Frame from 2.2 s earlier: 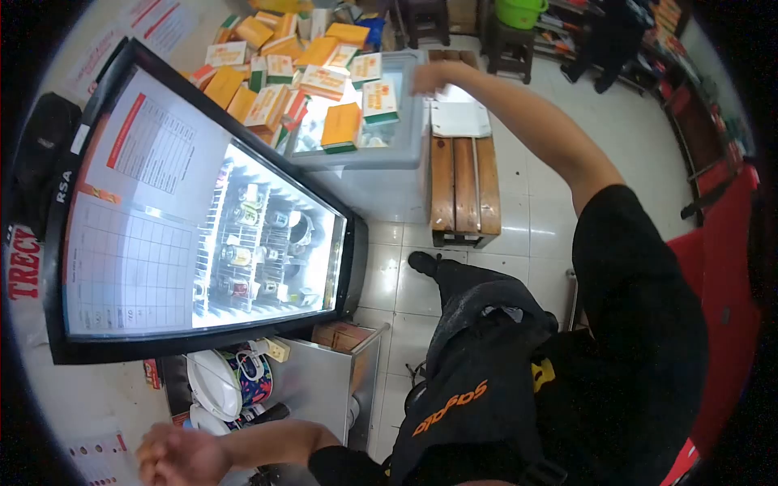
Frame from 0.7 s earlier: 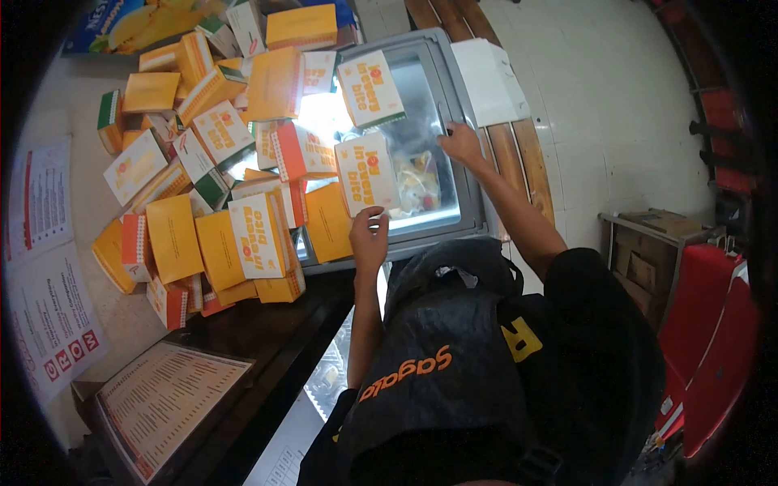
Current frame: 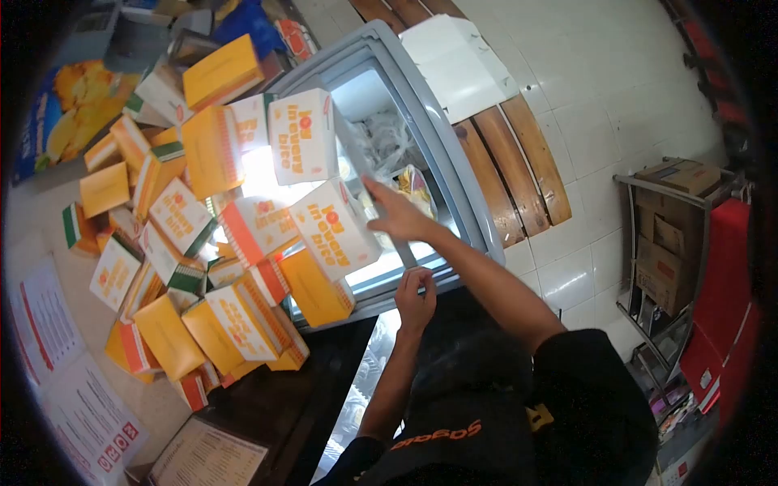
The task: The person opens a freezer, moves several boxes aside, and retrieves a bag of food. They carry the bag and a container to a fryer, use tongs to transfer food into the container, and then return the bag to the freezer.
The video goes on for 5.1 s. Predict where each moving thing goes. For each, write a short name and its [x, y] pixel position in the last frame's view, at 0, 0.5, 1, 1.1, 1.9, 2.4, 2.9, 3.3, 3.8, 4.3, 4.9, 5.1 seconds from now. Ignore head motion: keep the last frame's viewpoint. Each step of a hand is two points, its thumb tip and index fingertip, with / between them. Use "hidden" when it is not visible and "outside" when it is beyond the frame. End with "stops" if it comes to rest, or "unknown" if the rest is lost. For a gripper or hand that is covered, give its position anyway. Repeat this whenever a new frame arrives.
sliding glass freezer lid with grey frame: [365, 194] [347, 183] [352, 194] stops
clear bag of yellow and pink food: [411, 194] [411, 194] [396, 207] [397, 211] [385, 209] [390, 201] [405, 197] [408, 195] [393, 195] [393, 207] stops
left hand: [430, 277]/[429, 274] [428, 269]/[429, 270] [391, 273]/[389, 272] [392, 274]/[390, 274] [396, 270]/[395, 268] stops
right hand: [372, 222]/[366, 177] [360, 234]/[344, 192] [397, 166]/[417, 159] [403, 169]/[426, 167] [381, 185]/[399, 168] [373, 181]/[381, 175] [381, 167]/[383, 180] [385, 167]/[390, 179] [390, 176]/[387, 182] [399, 191]/[386, 188] [385, 166]/[383, 181] [378, 176]/[389, 187]

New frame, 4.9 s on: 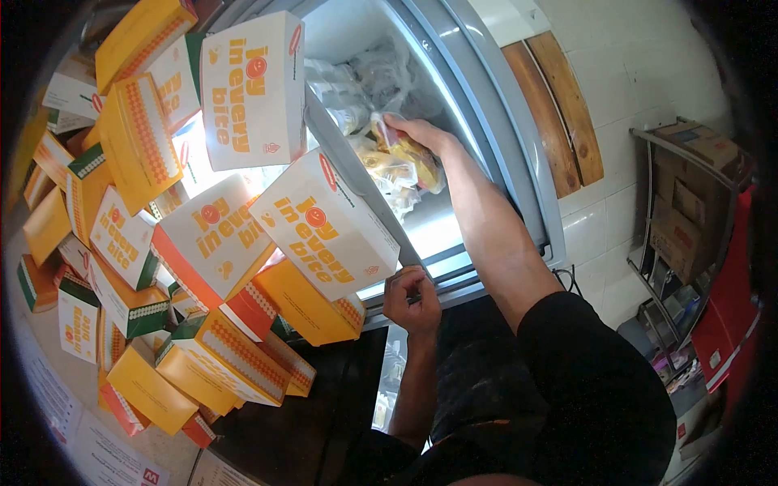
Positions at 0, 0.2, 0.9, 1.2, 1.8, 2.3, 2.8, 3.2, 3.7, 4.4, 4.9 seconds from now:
clear bag of yellow and pink food: [401, 158] [402, 163] [401, 161] [406, 150] [398, 152] [399, 142] [397, 143] [396, 146] [420, 160] hidden hidden
left hand: [421, 273]/[420, 271] [422, 273]/[420, 272] [416, 275]/[415, 273] [413, 272]/[412, 272] [417, 273]/[417, 271] [417, 275]/[416, 274] [414, 273]/[415, 270] [416, 273]/[414, 271] [406, 275]/[404, 272] [400, 280]/[396, 280] [397, 283]/[395, 285]
right hand: [389, 117]/[387, 137] [381, 132]/[395, 144] [378, 144]/[382, 143] [385, 135]/[387, 136] [396, 100]/[403, 104] [383, 90]/[386, 89] [383, 84]/[394, 90] [371, 101]/[385, 126] [400, 137]/[383, 134] [398, 133]/[397, 137] [365, 168]/[357, 168]

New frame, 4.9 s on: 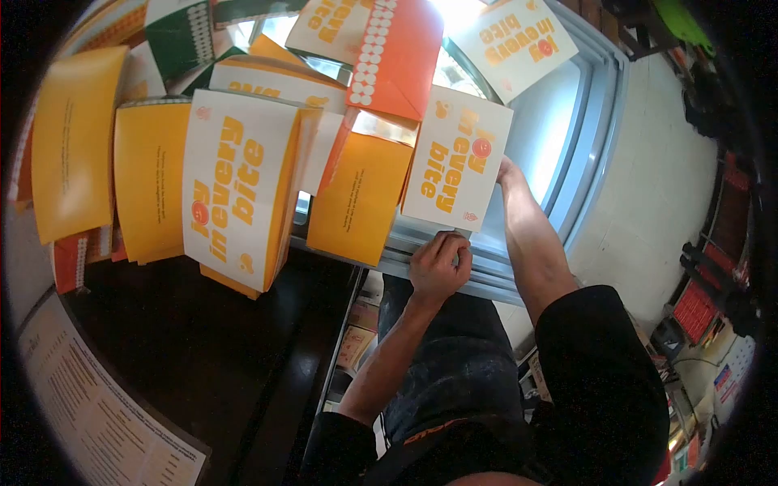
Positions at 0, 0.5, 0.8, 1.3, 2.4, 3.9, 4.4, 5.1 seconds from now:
left hand: [461, 246]/[461, 246] [463, 246]/[466, 245] [464, 248]/[468, 246] [465, 248]/[468, 247] [467, 251]/[473, 251] [490, 188]/[494, 179] [447, 190]/[449, 184] [441, 171]/[443, 169]
right hand: [471, 152]/[459, 145] [450, 154]/[440, 145] [460, 152]/[449, 141] [480, 161]/[470, 153] [444, 162]/[436, 157] [462, 178]/[461, 169] [472, 162]/[475, 156] [503, 180]/[508, 177]

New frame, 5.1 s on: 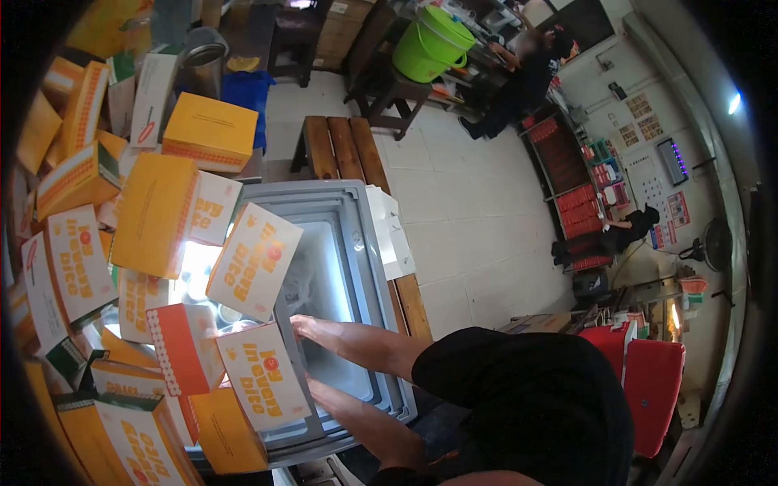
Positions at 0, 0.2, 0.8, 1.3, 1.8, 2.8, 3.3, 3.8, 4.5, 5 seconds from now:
translucent plastic food container with plastic liner: hidden hidden [289, 350] [295, 359] [302, 335] [427, 311] [498, 220] [557, 162] [541, 159] [551, 158]
clear container lid with blue label: hidden hidden [290, 351] [289, 361] [301, 335] [429, 306] hidden hidden hidden hidden
left hand: [281, 364]/[282, 359] [279, 360]/[280, 356] [275, 349]/[276, 346] [271, 359]/[272, 355] [275, 362]/[275, 357] [327, 365]/[325, 357] [304, 362]/[304, 356] [311, 362]/[310, 359] [315, 358]/[312, 358] [311, 355]/[309, 355]
right hand: [322, 348]/[328, 339] [322, 347]/[330, 337] [276, 340]/[289, 324] [279, 353]/[288, 342] [301, 328]/[305, 321] [467, 286]/[442, 277] [513, 219]/[481, 222] [528, 200]/[488, 202] [524, 206]/[480, 196] [524, 194]/[485, 194]

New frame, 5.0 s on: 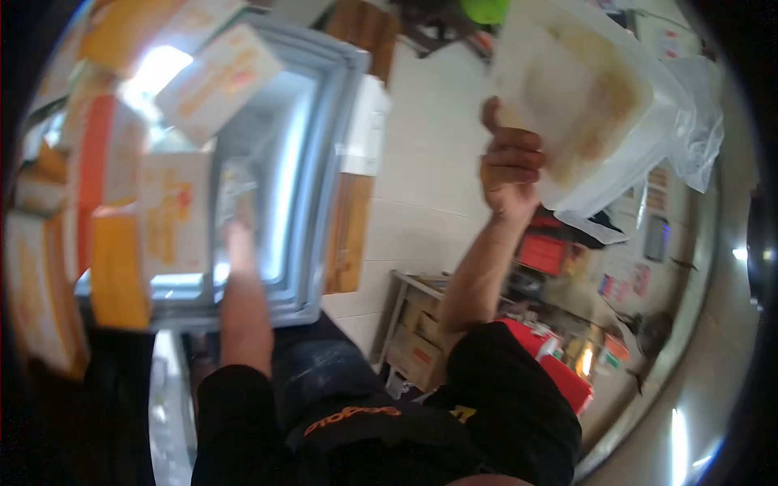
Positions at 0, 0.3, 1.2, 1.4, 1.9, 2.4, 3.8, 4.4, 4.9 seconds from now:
sliding glass freezer lid with grey frame: [212, 182] [212, 182] [216, 176] [234, 181] [288, 188] [288, 347] hidden hidden hidden
translucent plastic food container with plastic liner: [583, 107] [483, 141] [411, 313] [398, 345] [407, 390] [414, 430] [406, 464] outside outside
clear container lid with blue label: hidden [504, 146] [417, 309] [403, 343] [411, 388] [417, 429] [405, 465] outside outside
white 'joy in every bite' box with orange side: [175, 213] [175, 213] [175, 213] [175, 213] [246, 211] [292, 332] hidden hidden hidden
white 'joy in every bite' box with green side: [219, 83] [219, 83] [219, 83] [219, 83] [298, 112] [358, 274] hidden hidden hidden
left hand: [236, 218]/[235, 217] [272, 240]/[269, 239] [272, 193]/[236, 173] [291, 197]/[255, 173] [348, 195]/[306, 161] [444, 325]/[438, 298] [416, 462]/[409, 457] outside outside
right hand: [535, 126]/[494, 99] [522, 168]/[484, 143] [456, 336]/[432, 315] [433, 369]/[413, 351] [428, 413]/[417, 399] [423, 446]/[416, 435] [399, 475]/[394, 475] outside outside

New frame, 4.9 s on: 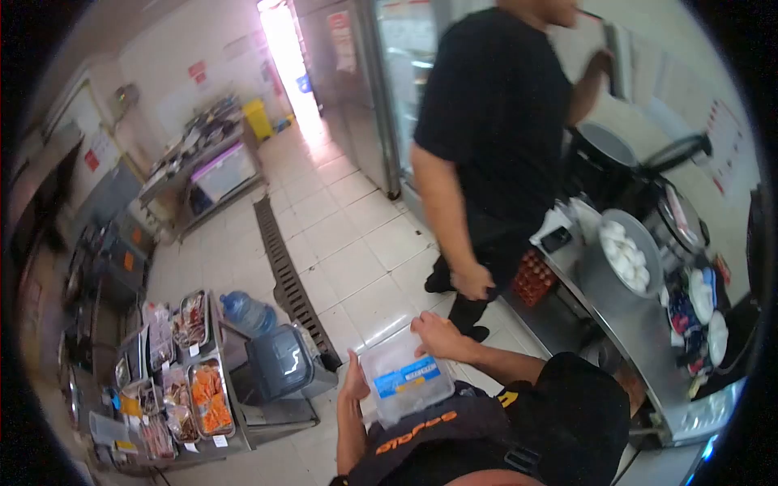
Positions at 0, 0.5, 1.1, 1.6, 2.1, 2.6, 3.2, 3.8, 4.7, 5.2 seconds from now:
translucent plastic food container with plastic liner: [408, 379] [299, 266] [225, 198] [193, 187] [165, 191] [143, 220] [130, 218] [114, 224] [95, 254] [96, 263]
clear container lid with blue label: [406, 374] [299, 262] [229, 175] [193, 173] [172, 182] hidden hidden hidden hidden hidden
left hand: [350, 350]/[383, 351] [285, 253]/[296, 259] [204, 206]/[212, 203] [179, 194]/[186, 191] [154, 196]/[160, 195] [134, 226]/[138, 226] [123, 227]/[126, 226] [109, 230]/[112, 230] [90, 259]/[92, 259] [93, 267]/[95, 268]
right hand: [420, 354]/[421, 331] [299, 237]/[303, 232] [238, 165]/[240, 159] [202, 164]/[199, 161] [176, 175]/[176, 176] [167, 183]/[169, 184] [166, 205]/[168, 206] [112, 220]/[111, 219] [91, 247]/[91, 249] [92, 249]/[91, 249]

